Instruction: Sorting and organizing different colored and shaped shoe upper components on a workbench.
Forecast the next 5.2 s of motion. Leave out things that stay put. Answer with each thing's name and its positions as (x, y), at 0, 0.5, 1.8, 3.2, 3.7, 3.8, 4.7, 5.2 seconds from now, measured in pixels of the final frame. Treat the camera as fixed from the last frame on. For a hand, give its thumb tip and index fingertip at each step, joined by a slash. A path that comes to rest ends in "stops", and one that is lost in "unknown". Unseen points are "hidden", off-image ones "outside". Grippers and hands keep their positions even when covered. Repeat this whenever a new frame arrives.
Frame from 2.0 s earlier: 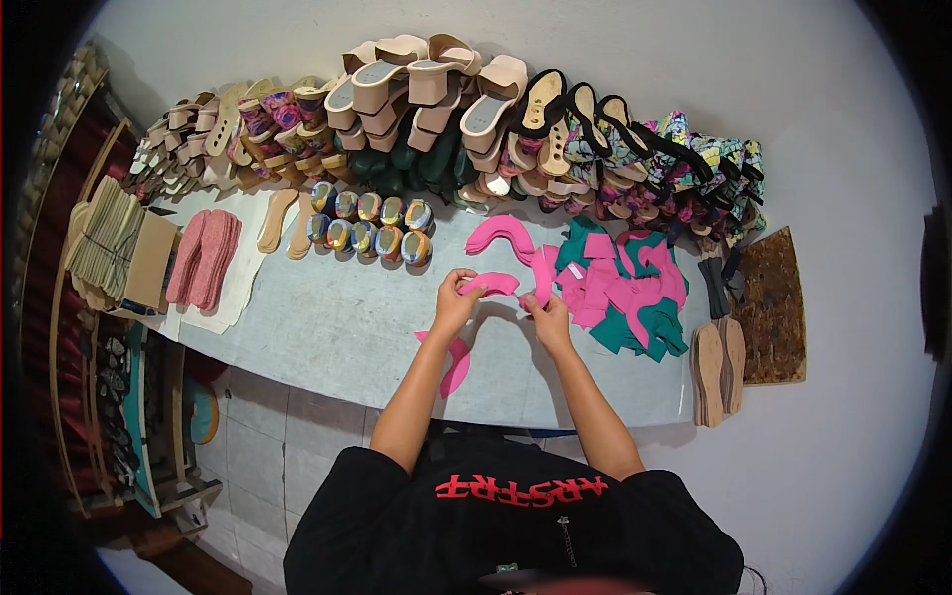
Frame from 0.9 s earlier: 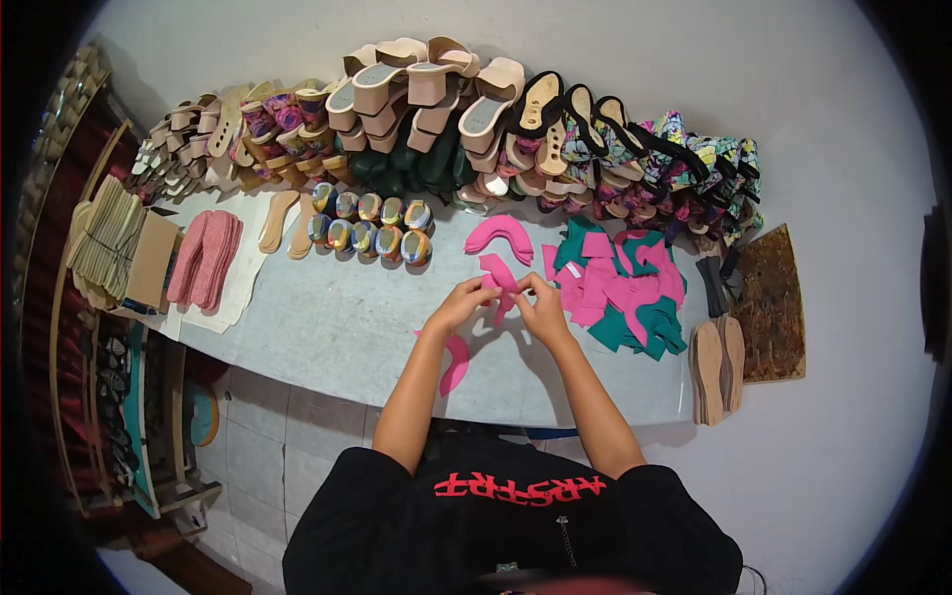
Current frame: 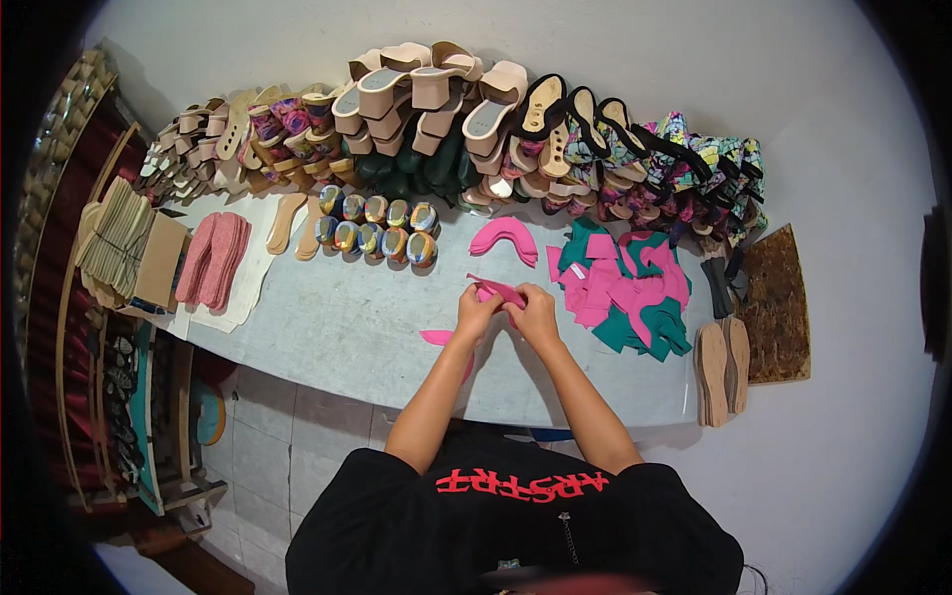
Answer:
curved pink upper strip: (498, 299) (502, 309) (491, 291) (495, 291) (500, 296) (507, 298) (514, 253) (517, 255)
curved pink upper strip: (501, 290) (500, 298) (523, 271) (518, 296) (531, 309) (530, 308) (531, 238) (516, 222)
left hand: (499, 293)/(495, 287) (505, 299)/(505, 301) (509, 266)/(506, 265) (514, 271)/(511, 266) (512, 278)/(509, 275) (514, 280)/(513, 277) (520, 253)/(519, 253) (527, 246)/(525, 248)
right hand: (512, 302)/(519, 294) (514, 312)/(513, 309) (516, 271)/(516, 272) (521, 276)/(520, 279) (523, 282)/(526, 287) (525, 278)/(528, 285) (530, 262)/(538, 256) (544, 242)/(545, 243)

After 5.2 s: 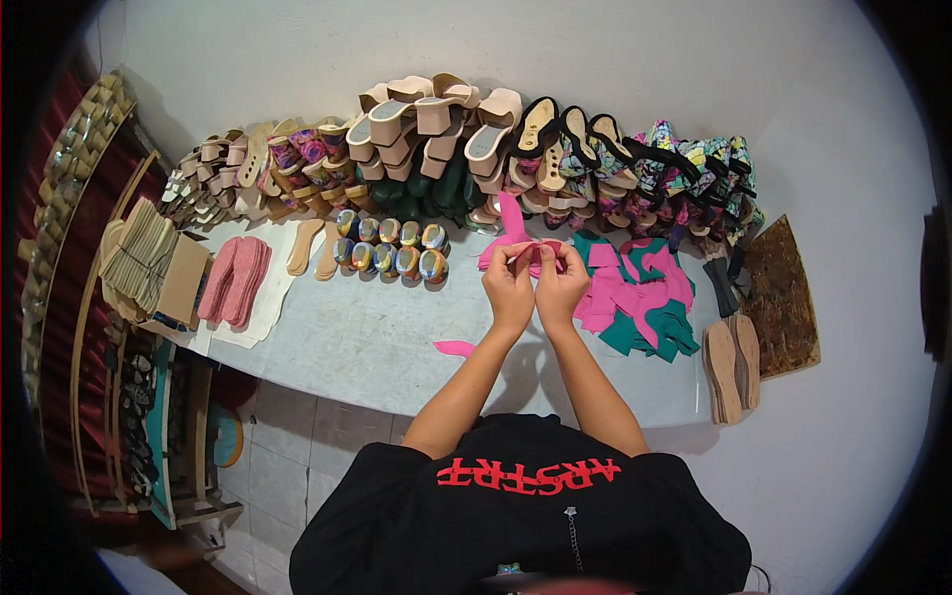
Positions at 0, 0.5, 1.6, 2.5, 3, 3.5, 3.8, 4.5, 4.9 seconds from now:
curved pink upper strip: (519, 260) (514, 249) (534, 276) (532, 282) (538, 271) (526, 279) (521, 294) (521, 287) (479, 290)
curved pink upper strip: (516, 231) (522, 244) (539, 265) (539, 282) (555, 261) (540, 272) (541, 301) (545, 292) (586, 284)
left hand: (528, 251)/(526, 253) (513, 245)/(511, 246) (535, 274)/(528, 277) (532, 271)/(525, 272) (534, 271)/(531, 269) (527, 265)/(523, 268) (531, 269)/(523, 269) (511, 251)/(509, 255) (480, 267)/(483, 273)
right hand: (543, 247)/(544, 248) (535, 252)/(540, 248) (548, 268)/(552, 271) (544, 265)/(544, 268) (540, 265)/(541, 264) (535, 272)/(538, 273) (543, 274)/(544, 277) (556, 261)/(558, 269) (596, 261)/(593, 257)

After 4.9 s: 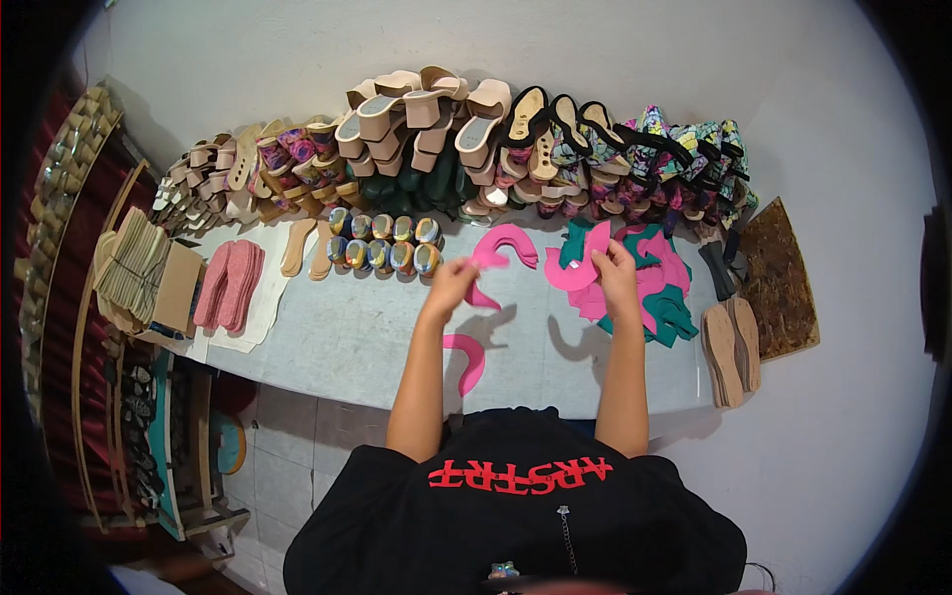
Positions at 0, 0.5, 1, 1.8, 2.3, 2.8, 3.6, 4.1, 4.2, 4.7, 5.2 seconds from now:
curved pink upper strip: (474, 283) (530, 342) (530, 342) (530, 342) (530, 342) (528, 341) (504, 236) stops
curved pink upper strip: (582, 272) (552, 263) (507, 237) (507, 240) (508, 239) (507, 236) hidden hidden hidden hidden hidden
curved pink upper strip: (472, 353) (472, 353) (472, 353) (472, 353) (472, 353) (472, 353) (472, 353) (472, 353) (472, 353) (469, 355) (491, 281)
left hand: (475, 260)/(478, 266) (526, 282)/(523, 268) (492, 246)/(485, 240) (494, 263)/(487, 240) (496, 263)/(485, 240) (525, 340)/(516, 331) (490, 263)/(495, 265) (488, 249)/(481, 243) (484, 248)/(476, 241) (463, 334)/(464, 331) (486, 296)/(483, 295)
right hand: (591, 248)/(588, 244) (556, 263)/(554, 251) (527, 247)/(535, 245) (518, 272)/(535, 261) (517, 272)/(538, 253) (536, 350)/(547, 330) (527, 250)/(529, 247) (531, 247)/(534, 240) (531, 251)/(536, 242) (474, 360)/(480, 351) (501, 289)/(499, 279)

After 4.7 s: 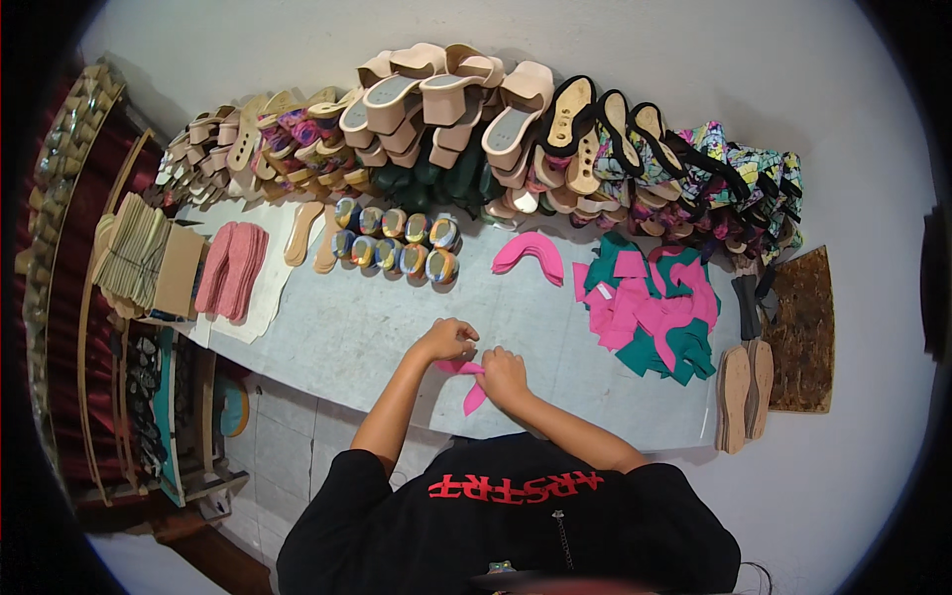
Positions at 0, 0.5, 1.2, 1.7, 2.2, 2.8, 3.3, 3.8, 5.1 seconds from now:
curved pink upper strip: (476, 375) (507, 306) (534, 242) stops
bunch of pink fabric panels: hidden hidden hidden hidden hidden (614, 301) (616, 302) (591, 308) (466, 330)
single pink fabric panel: hidden hidden hidden hidden hidden (643, 313) (646, 313) (602, 302) (472, 323)
left hand: (471, 345)/(473, 340) (500, 313)/(497, 310) (510, 252)/(508, 242) (541, 303)/(537, 280) (598, 334)/(602, 313) (611, 319)/(616, 289) (613, 301)/(609, 291) (587, 299)/(594, 287) (453, 324)/(468, 314)
right hand: (481, 373)/(488, 364) (517, 306)/(517, 294) (551, 258)/(556, 248) (586, 321)/(609, 298) (619, 355)/(633, 335) (641, 322)/(649, 309) (658, 312)/(659, 303) (610, 299)/(614, 294) (486, 322)/(490, 317)

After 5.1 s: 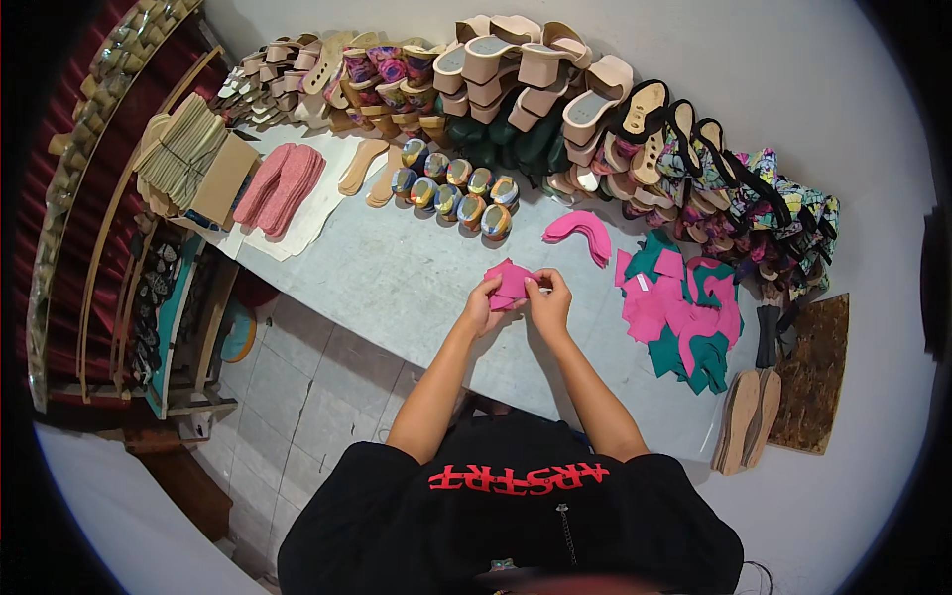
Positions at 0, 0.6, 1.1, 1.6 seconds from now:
bunch of pink fabric panels: (507, 286) (472, 277) (472, 284) (468, 277)
single pink fabric panel: (515, 280) (512, 264) (507, 268) (502, 262)
left hand: (497, 276)/(512, 271) (460, 271)/(471, 263) (458, 278)/(470, 274) (463, 273)/(473, 265)
right hand: (529, 281)/(534, 278) (525, 264)/(530, 255) (518, 269)/(524, 254) (497, 274)/(506, 258)

